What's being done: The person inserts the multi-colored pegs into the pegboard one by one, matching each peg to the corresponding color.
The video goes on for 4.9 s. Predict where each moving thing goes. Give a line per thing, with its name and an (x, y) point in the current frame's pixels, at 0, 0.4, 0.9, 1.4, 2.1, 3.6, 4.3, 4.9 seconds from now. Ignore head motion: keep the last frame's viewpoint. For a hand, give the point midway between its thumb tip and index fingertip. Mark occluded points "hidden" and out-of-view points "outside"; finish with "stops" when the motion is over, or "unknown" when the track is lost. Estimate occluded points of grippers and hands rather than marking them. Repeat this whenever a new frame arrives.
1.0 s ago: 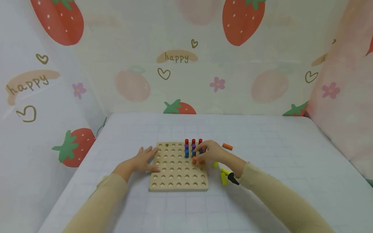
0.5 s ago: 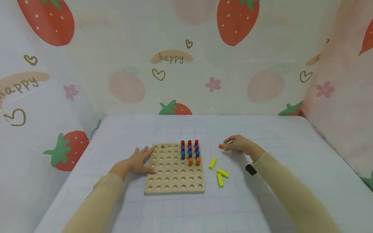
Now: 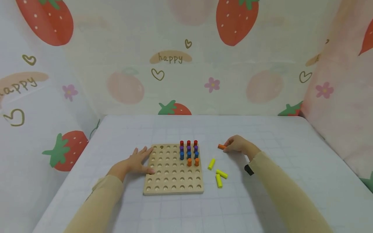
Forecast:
orange peg: (223, 147) (220, 143) (201, 144) (186, 154) (184, 160) stops
right hand: (219, 147) (217, 142) (200, 140) (186, 149) (182, 155) (191, 150) (209, 158) (209, 159)

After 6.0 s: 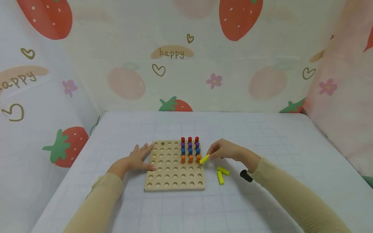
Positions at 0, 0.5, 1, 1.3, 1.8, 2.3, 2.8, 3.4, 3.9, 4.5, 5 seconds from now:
yellow peg: (205, 159) (201, 163) (201, 164) stops
yellow peg: (224, 171) (224, 171) (224, 171) (224, 171) (224, 171) (223, 170) (223, 167) (223, 161) (216, 157) (210, 151) (202, 154)
right hand: (204, 154) (201, 158) (199, 159) (198, 159) (211, 161) (216, 168) (216, 166) (215, 160) (210, 152) (206, 147) (200, 149)

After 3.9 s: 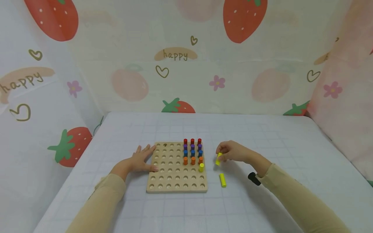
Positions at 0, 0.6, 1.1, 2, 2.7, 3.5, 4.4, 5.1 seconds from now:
yellow peg: (219, 159) (212, 153) (204, 156) (196, 165) (195, 166) stops
right hand: (213, 154) (208, 149) (203, 151) (194, 161) (192, 162) (208, 161) (218, 174) (217, 171)

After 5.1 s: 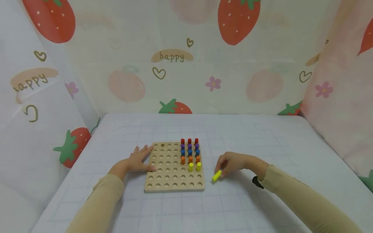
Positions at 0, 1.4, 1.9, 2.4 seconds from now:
yellow peg: (217, 175) (196, 157) (188, 161) hidden
right hand: (214, 171) (196, 152) (188, 156) unknown

